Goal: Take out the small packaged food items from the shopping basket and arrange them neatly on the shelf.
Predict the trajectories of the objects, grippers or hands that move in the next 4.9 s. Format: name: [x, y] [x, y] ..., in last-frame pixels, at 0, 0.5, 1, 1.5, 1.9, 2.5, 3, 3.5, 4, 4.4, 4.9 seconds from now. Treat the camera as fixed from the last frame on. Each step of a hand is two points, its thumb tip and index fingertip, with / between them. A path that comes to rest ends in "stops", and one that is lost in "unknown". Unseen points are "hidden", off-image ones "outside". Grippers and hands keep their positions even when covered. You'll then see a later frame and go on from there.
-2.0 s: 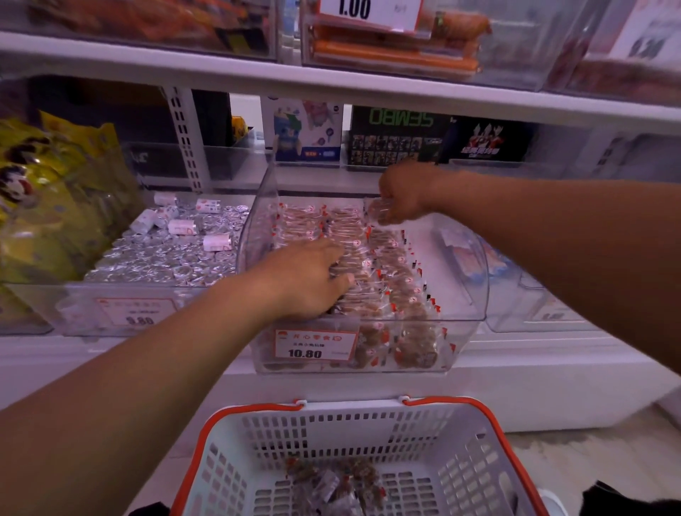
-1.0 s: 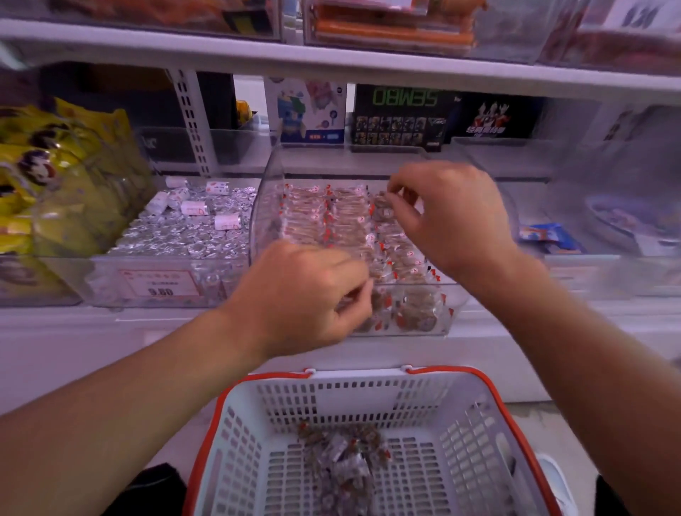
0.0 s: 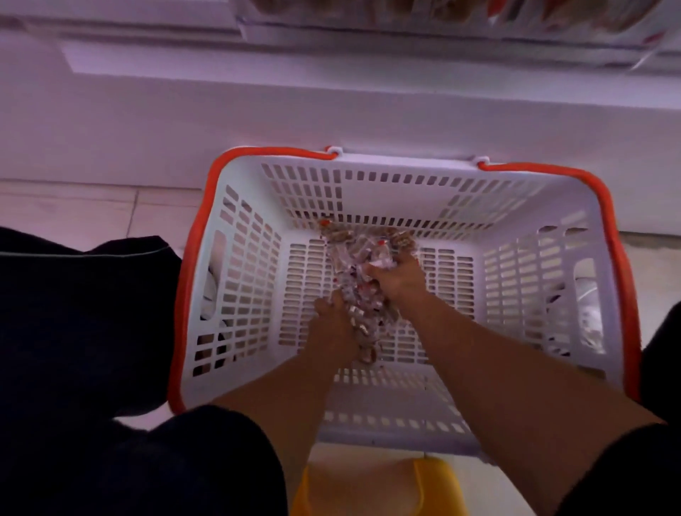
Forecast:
bunch of clear-wrapped brown snacks: [367, 289] [380, 305] [378, 272] [542, 157] hidden hidden hidden hidden hidden hidden outside
left hand: [361, 340]/[342, 303] [363, 306]/[349, 293] [358, 258]/[363, 257] [454, 144]/[482, 121] unknown
right hand: [364, 268]/[379, 265] [396, 299]/[404, 305] [398, 271]/[403, 272] [638, 222]/[595, 185] unknown

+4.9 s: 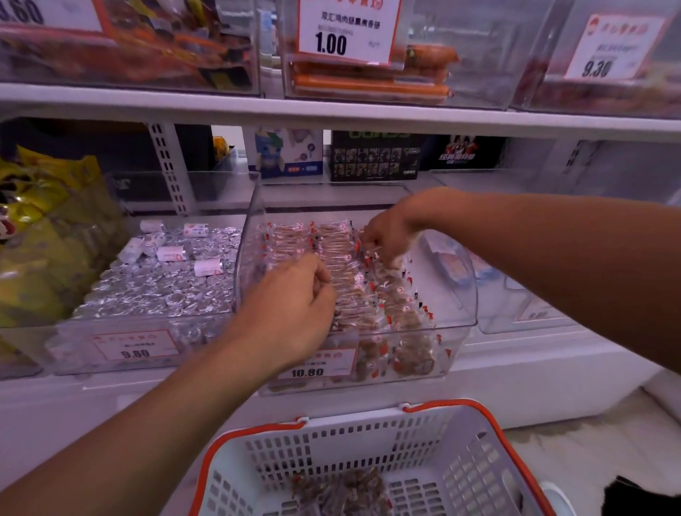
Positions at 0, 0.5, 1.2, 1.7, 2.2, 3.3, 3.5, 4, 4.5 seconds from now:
bunch of clear-wrapped brown snacks: [383, 257] [376, 246] [373, 234] [379, 250] [388, 237] [377, 245] [377, 245] [375, 242] [382, 254]
left hand: [326, 281]/[333, 282] [326, 279]/[331, 278] [327, 280]/[331, 279] [328, 280]/[332, 278] [328, 283]/[331, 279] [335, 285]/[334, 278] [336, 285]/[333, 277] [336, 285]/[334, 276] [350, 283]/[342, 299]
right hand: [391, 268]/[369, 253] [387, 257]/[376, 241] [371, 224]/[378, 215] [392, 257]/[369, 245] [390, 242]/[394, 246] [384, 253]/[388, 242] [381, 250]/[375, 234] [398, 246]/[377, 225] [369, 226]/[364, 203]

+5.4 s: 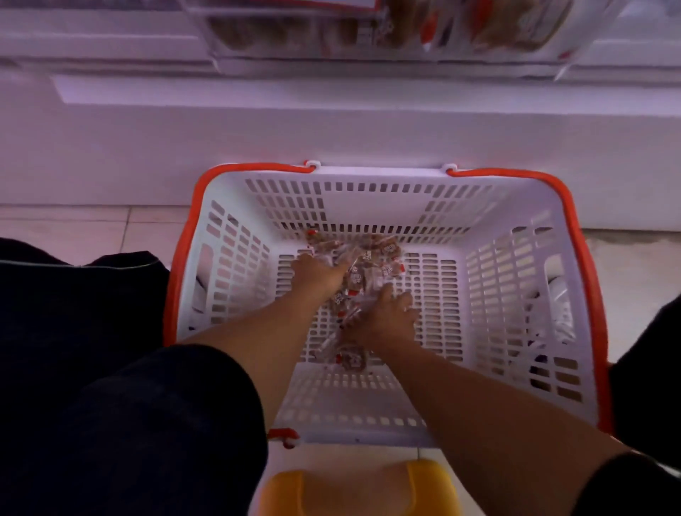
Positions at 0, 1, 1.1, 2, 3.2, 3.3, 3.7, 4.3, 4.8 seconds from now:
bunch of clear-wrapped brown snacks: [353, 293] [363, 330] [367, 330] hidden hidden hidden hidden hidden outside
left hand: [358, 250]/[313, 258] [347, 333]/[324, 307] [345, 338]/[324, 305] unknown
right hand: [342, 329]/[388, 290] [385, 341]/[413, 335] [387, 343]/[420, 339] unknown

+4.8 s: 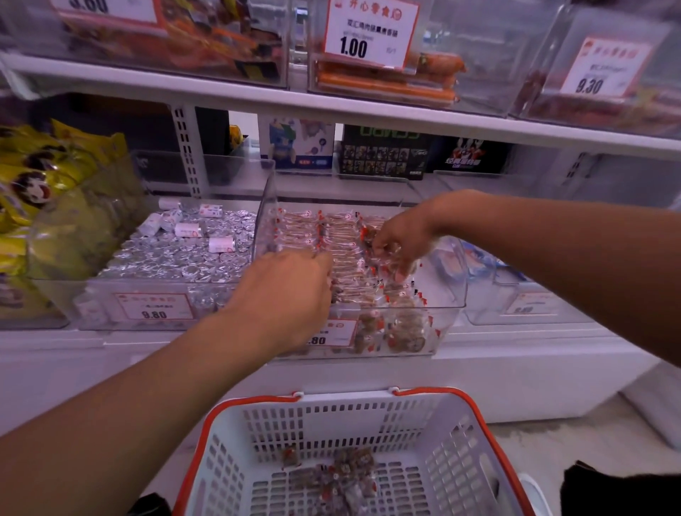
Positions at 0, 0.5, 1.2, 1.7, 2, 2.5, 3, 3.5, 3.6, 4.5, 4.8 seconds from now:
bunch of clear-wrapped brown snacks: [389, 255] [385, 245] [389, 254] [382, 245] stops
left hand: [328, 268]/[326, 272] [332, 265]/[326, 272] [332, 267]/[324, 273] [332, 268]/[324, 274] [332, 267]/[325, 274] [335, 264]/[326, 273] [339, 267]/[330, 274] [338, 266]/[328, 276] [339, 267]/[328, 276] [343, 269]/[328, 291] [349, 268]/[338, 285]
right hand: [397, 281]/[382, 263] [391, 259]/[386, 237] [397, 274]/[383, 256] [388, 253]/[379, 241] [390, 254]/[382, 234] [399, 253]/[385, 226] [388, 253]/[365, 227] [400, 249]/[388, 230] [398, 250]/[386, 230] [380, 258]/[367, 251] [387, 242]/[375, 234]

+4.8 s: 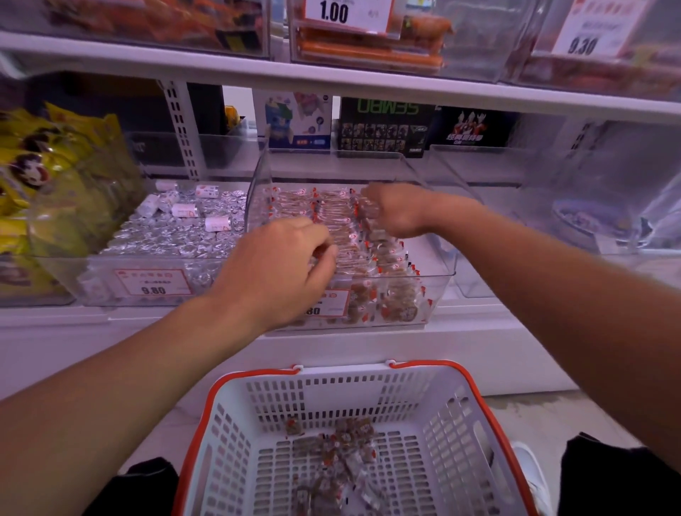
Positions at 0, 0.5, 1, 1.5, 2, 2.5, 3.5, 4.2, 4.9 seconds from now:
bunch of clear-wrapped brown snacks: hidden [331, 502] [331, 502] [335, 510] outside outside [385, 282] [389, 281] [384, 286]
left hand: [336, 239]/[326, 257] [270, 493]/[255, 473] outside/[313, 475] outside/[301, 515] outside outside [383, 310]/[364, 277] [394, 287]/[395, 278] [353, 237]/[408, 264]
right hand: [379, 216]/[368, 209] [352, 477]/[347, 468] [358, 508]/[346, 426] [363, 486]/[357, 467] outside outside [427, 285]/[405, 275] [421, 285]/[389, 270] [392, 308]/[381, 239]

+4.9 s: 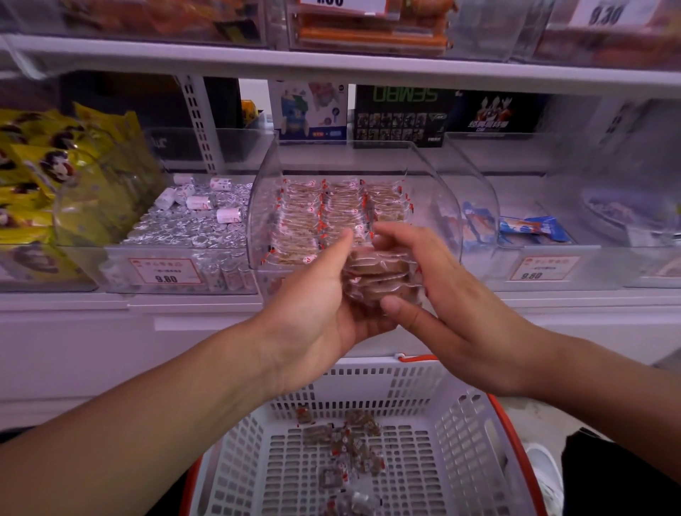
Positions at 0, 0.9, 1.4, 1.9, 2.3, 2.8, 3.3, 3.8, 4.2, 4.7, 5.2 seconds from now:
bunch of clear-wrapped brown snacks: [379, 277] [381, 264] [408, 188] [387, 223] [389, 225] [389, 229] [389, 235] [389, 237] [389, 237] hidden hidden
bunch of clear-wrapped brown snacks: [347, 430] [347, 430] [347, 430] [347, 430] [347, 430] [347, 430] [347, 430] [347, 430] [347, 430] [347, 430] [322, 437]
left hand: [349, 227]/[407, 255] [374, 229]/[382, 246] [314, 182]/[325, 187] [335, 225]/[329, 212] [338, 230]/[324, 252] [339, 231]/[322, 260] [340, 229]/[323, 250] [336, 216]/[322, 241] [279, 446]/[281, 427] [318, 442]/[301, 417] [322, 446]/[301, 424]
right hand: [384, 299]/[376, 229] [380, 274]/[380, 227] [407, 213]/[408, 196] [391, 234]/[381, 221] [387, 229]/[382, 221] [382, 239]/[392, 215] [359, 207]/[355, 208] [376, 152]/[376, 184] [355, 423]/[349, 417] [343, 455]/[373, 424] [333, 452]/[342, 456]

